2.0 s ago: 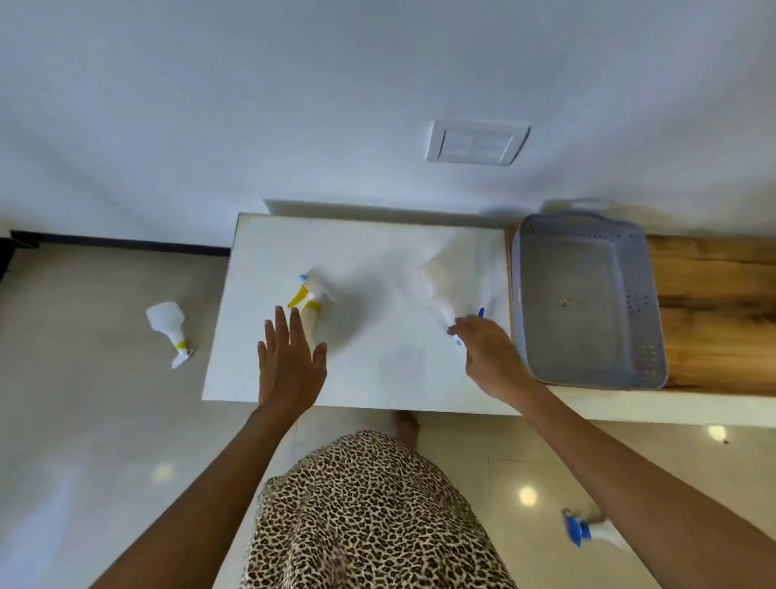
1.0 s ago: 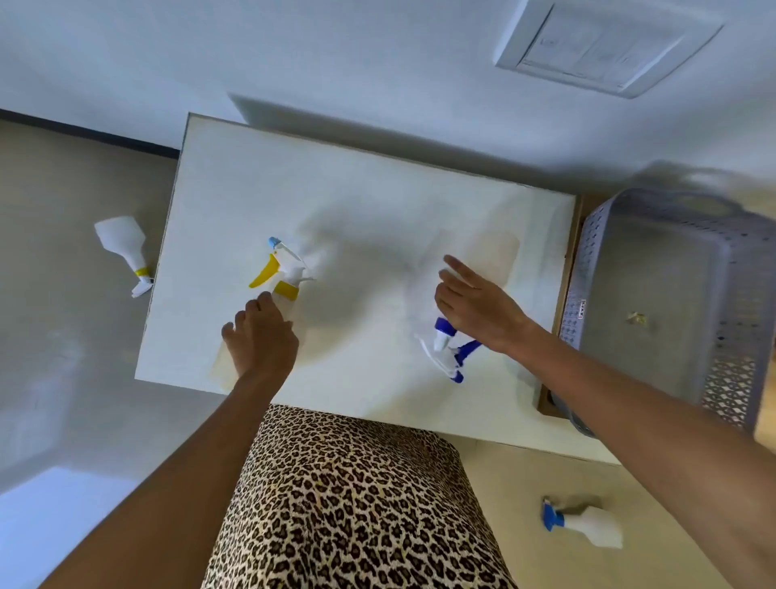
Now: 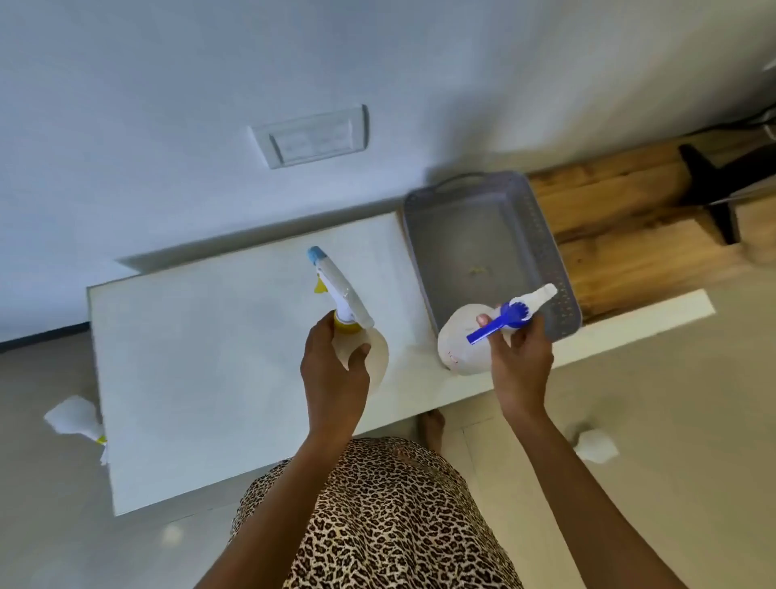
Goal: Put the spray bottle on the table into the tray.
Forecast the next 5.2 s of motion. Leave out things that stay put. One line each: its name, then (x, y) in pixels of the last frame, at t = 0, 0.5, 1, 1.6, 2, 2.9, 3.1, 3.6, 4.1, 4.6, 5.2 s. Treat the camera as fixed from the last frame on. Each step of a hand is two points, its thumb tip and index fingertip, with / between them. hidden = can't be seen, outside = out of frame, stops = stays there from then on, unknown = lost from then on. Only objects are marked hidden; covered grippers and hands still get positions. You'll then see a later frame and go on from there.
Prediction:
white spray bottle with yellow trigger and light blue nozzle: (352, 333) (455, 315) (477, 318) (489, 314) (478, 311) stops
white spray bottle with dark blue trigger and collar: (479, 333) (551, 304) stops
white spray bottle with blue head and red label: (592, 446) (592, 446) (592, 446) (592, 446) (592, 446) (592, 446) (592, 446) (592, 446) (590, 448) (609, 444) (753, 462)
left hand: (361, 344)/(340, 314) (489, 317)/(464, 291) (513, 321)/(483, 294) (516, 314)/(498, 289) (481, 328)/(461, 311) (525, 409)/(525, 392) (572, 442)/(573, 425) (605, 473)/(606, 464) (546, 453)/(546, 441) (560, 444)/(567, 433) (774, 481)/outside
right hand: (481, 320)/(507, 302) (547, 302)/(568, 291) (551, 317)/(583, 292) (525, 288)/(521, 266) (504, 306)/(499, 287) (569, 374)/(568, 344) (621, 431)/(619, 401) (640, 503)/(627, 478) (578, 469)/(569, 453) (598, 462)/(589, 451) outside

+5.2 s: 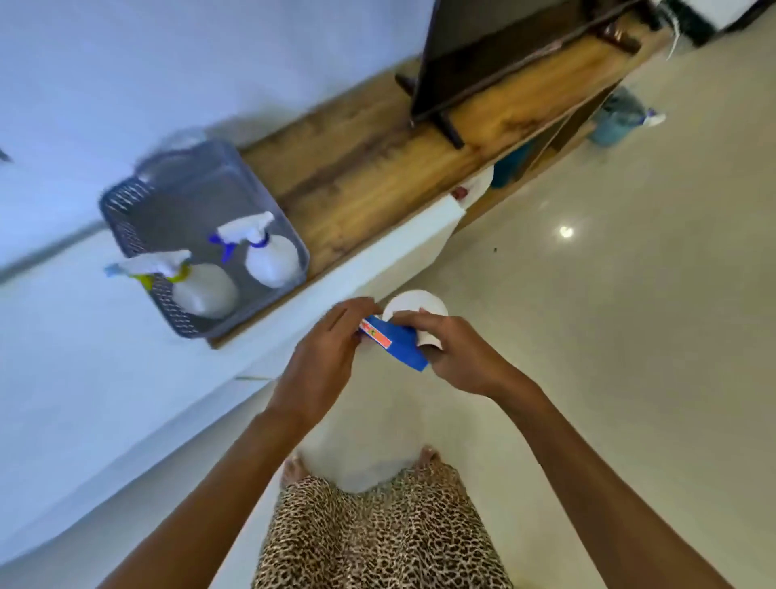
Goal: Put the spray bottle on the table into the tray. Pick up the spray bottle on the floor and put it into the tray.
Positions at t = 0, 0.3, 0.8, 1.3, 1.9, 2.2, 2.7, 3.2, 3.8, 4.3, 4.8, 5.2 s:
white spray bottle with blue head and red label: (410, 325) (316, 331) (157, 262) (187, 173) (247, 219) (253, 227) (248, 223) (264, 207) stops
left hand: (358, 332)/(372, 307) (211, 333)/(226, 306) outside outside (74, 153)/(72, 152) (94, 175)/(89, 169) (68, 204)/(63, 196) outside outside outside outside outside
right hand: (427, 349)/(390, 319) (289, 356)/(267, 284) (21, 242)/(6, 176) (130, 124)/(121, 95) (230, 184)/(222, 173) (232, 189)/(227, 179) (222, 185)/(208, 162) (32, 220)/(21, 212) outside outside outside outside

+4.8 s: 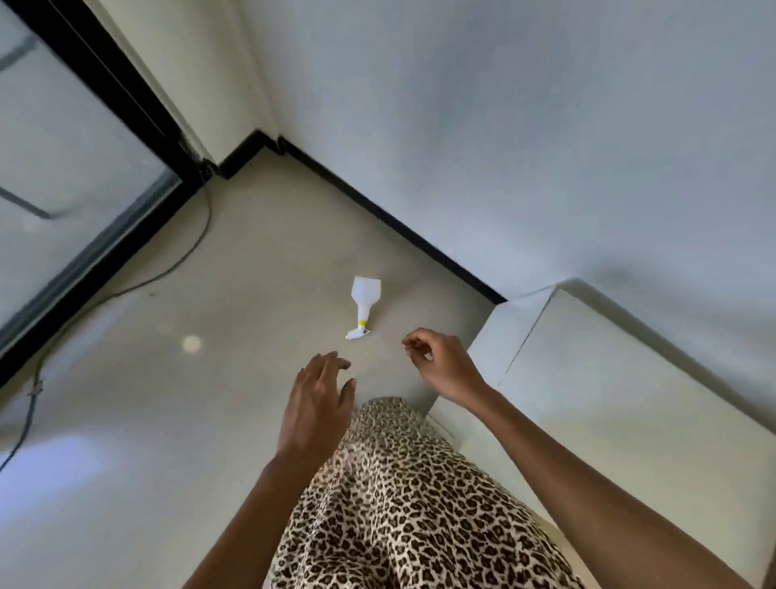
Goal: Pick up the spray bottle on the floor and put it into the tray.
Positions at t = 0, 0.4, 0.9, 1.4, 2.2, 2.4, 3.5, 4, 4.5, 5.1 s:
white spray bottle with white head and yellow collar: (365, 301) (365, 301) (367, 298) (361, 299) (478, 306) (647, 401) outside outside outside outside
left hand: (348, 382)/(345, 365) (324, 336)/(323, 329) (344, 342)/(343, 334) (343, 315)/(338, 300) (471, 271)/(500, 258) (685, 388)/(753, 386) outside outside outside outside
right hand: (409, 349)/(404, 343) (371, 326)/(362, 322) (368, 322)/(363, 322) (356, 313)/(351, 315) (528, 310)/(508, 253) (749, 432)/(752, 361) outside outside outside outside

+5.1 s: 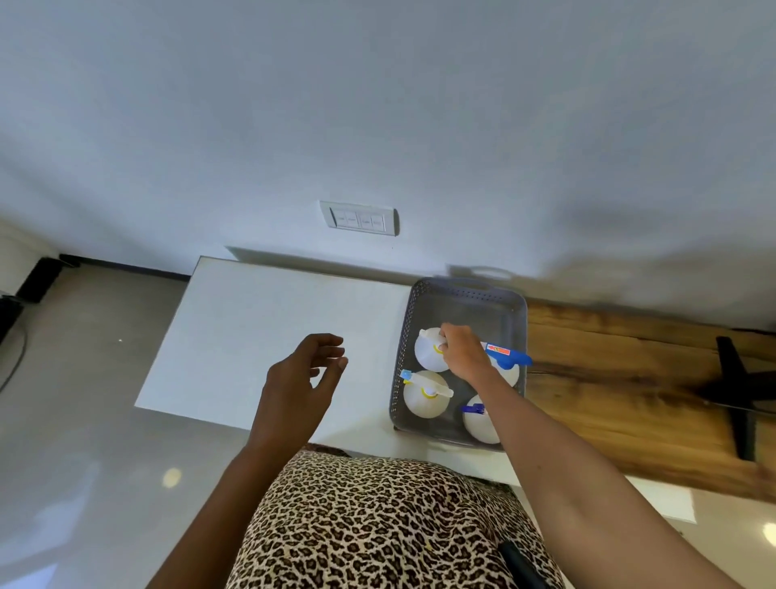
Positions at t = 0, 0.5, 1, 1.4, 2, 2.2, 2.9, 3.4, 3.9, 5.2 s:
left hand: (343, 360)/(344, 341) (331, 372)/(330, 352) (164, 508)/(160, 485) outside outside outside outside outside outside outside
right hand: (447, 344)/(445, 337) (447, 338)/(444, 323) (332, 388)/(324, 376) outside outside outside outside outside outside outside

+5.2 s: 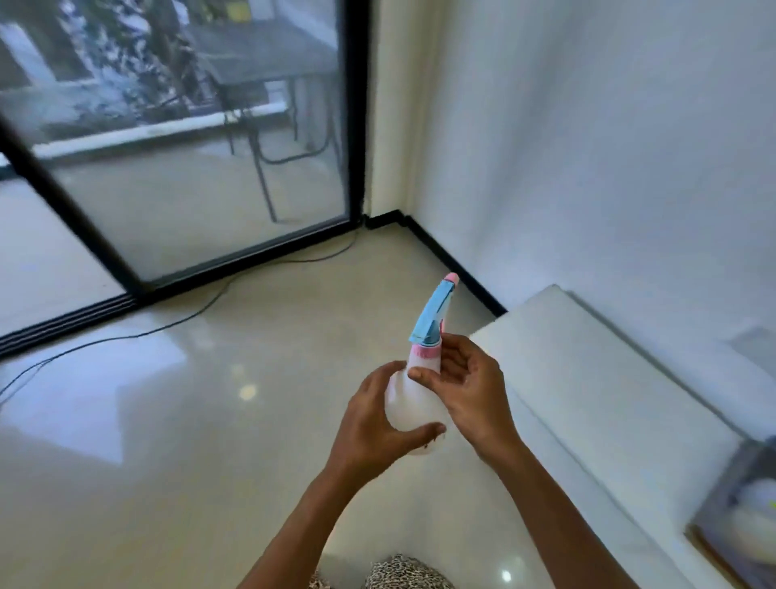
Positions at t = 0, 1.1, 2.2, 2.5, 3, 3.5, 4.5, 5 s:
white spray bottle with pink and light blue head: (416, 386) outside outside outside outside outside outside outside
left hand: (459, 430)/(423, 364) outside outside outside outside outside outside outside
right hand: (423, 371)/(441, 338) outside outside outside outside outside outside outside

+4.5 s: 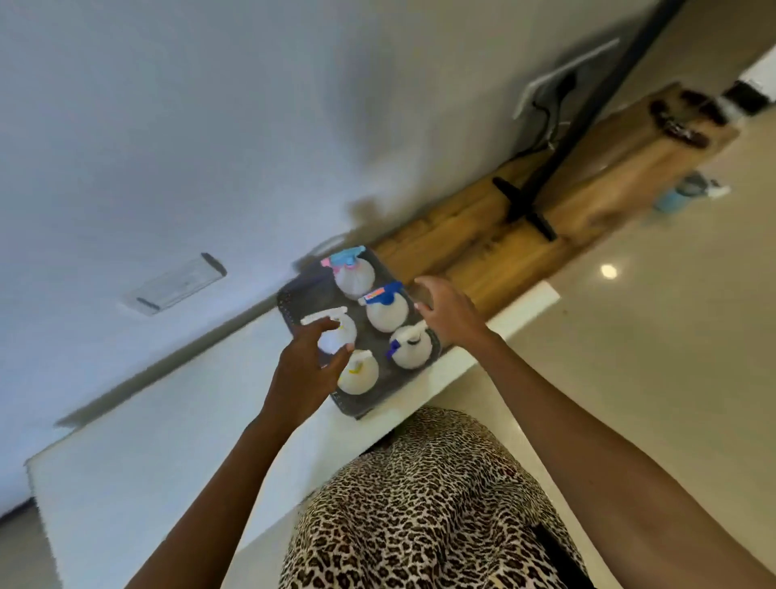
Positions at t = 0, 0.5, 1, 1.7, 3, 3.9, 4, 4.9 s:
white spray bottle with yellow trigger and yellow nozzle: hidden hidden outside outside outside outside outside (470, 396)
left hand: (349, 345)/(339, 319) (537, 431)/(537, 402) outside outside outside outside outside (508, 453)/(526, 430)
right hand: (419, 301)/(418, 277) (614, 459)/(619, 434) outside outside outside outside outside (523, 460)/(528, 426)

